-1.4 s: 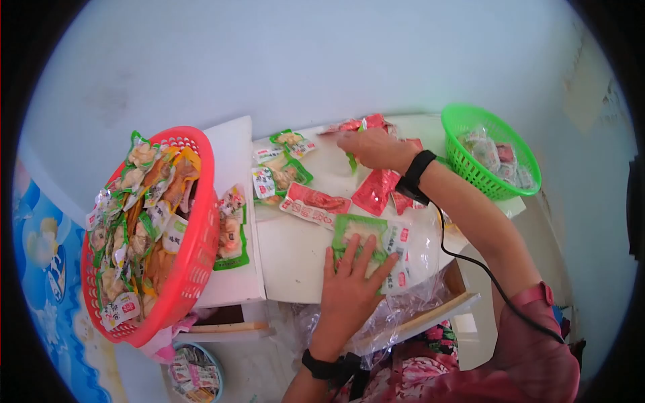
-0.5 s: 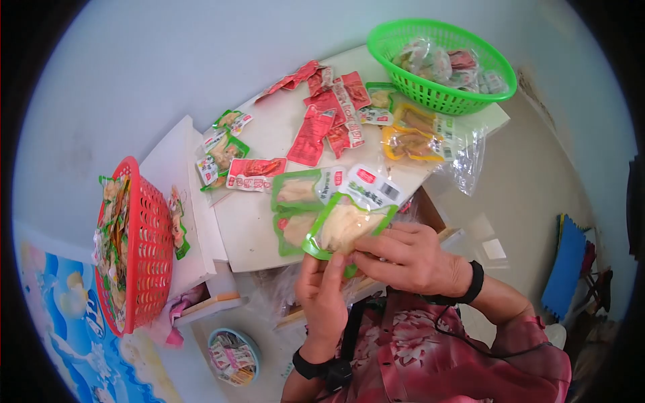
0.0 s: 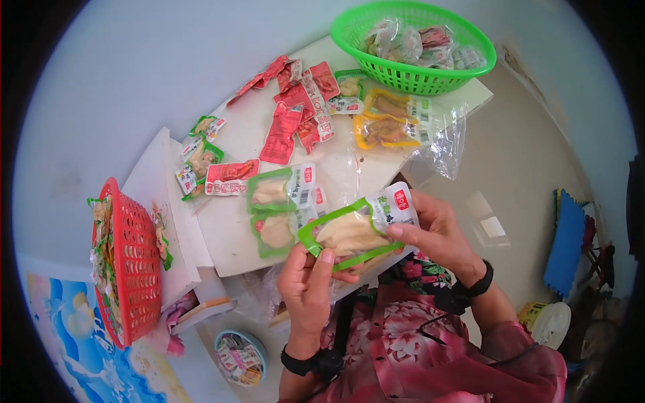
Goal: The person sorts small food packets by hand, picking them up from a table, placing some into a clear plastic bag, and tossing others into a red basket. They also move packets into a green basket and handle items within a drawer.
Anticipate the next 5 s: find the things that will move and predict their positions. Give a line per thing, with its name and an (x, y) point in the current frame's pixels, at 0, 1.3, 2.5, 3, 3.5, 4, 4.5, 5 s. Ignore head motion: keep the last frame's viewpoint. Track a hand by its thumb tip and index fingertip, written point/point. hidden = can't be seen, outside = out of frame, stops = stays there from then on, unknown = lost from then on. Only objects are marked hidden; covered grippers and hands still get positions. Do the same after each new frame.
green-edged chicken snack packet: (358, 228) (385, 216) (399, 192) (351, 239) (371, 228) (414, 193) (388, 191) (340, 195)
left hand: (326, 251)/(329, 234) (316, 245)/(316, 230) (347, 245)/(322, 219) (313, 238)/(296, 204) (340, 233)/(302, 190) (363, 217)/(325, 190) (347, 215)/(337, 203) (339, 213)/(338, 205)
right hand: (390, 225)/(385, 206) (413, 210)/(404, 204) (430, 195)/(424, 183) (393, 235)/(371, 231) (402, 217)/(393, 209) (442, 191)/(434, 183) (415, 189)/(406, 184) (359, 189)/(351, 189)

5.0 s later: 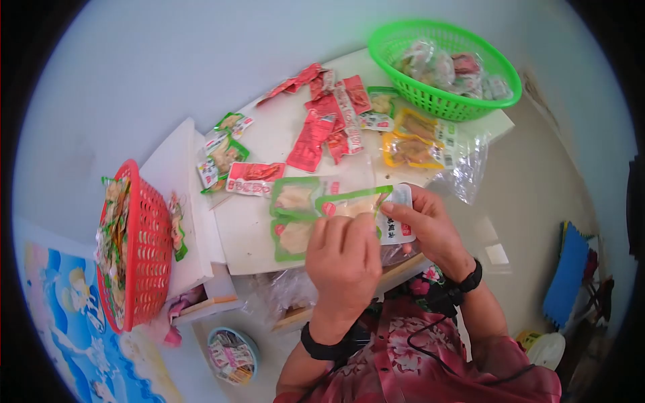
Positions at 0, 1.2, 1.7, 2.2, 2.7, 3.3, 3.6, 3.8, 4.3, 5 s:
green-edged chicken snack packet: (365, 209) (311, 191) (318, 192) stops
green-edged chicken snack packet: (222, 162) (222, 162) (221, 153) (225, 150) (219, 145) (221, 129) (255, 125) (308, 169) (406, 231) (412, 258)
clear plastic bag with green packets: (321, 214) (322, 210) (333, 213) (334, 218) (330, 219) (330, 221) (334, 217) (345, 224) (330, 214) (330, 214)
left hand: (368, 225)/(369, 218) (337, 225)/(333, 216) (240, 163)/(231, 149) (252, 160)/(237, 149) (250, 146)/(223, 134) (221, 138)/(214, 134) (241, 135)/(243, 119) (274, 189)/(284, 161) (354, 274)/(362, 249) (348, 272)/(340, 247)
right hand: (388, 205)/(379, 204) (353, 198)/(356, 176) (402, 214)/(397, 210) (411, 229)/(406, 224) (417, 230)/(412, 226) (416, 230)/(411, 225) (431, 222)/(427, 216) (441, 219)/(436, 210) (420, 257)/(389, 215) (441, 260)/(432, 248)

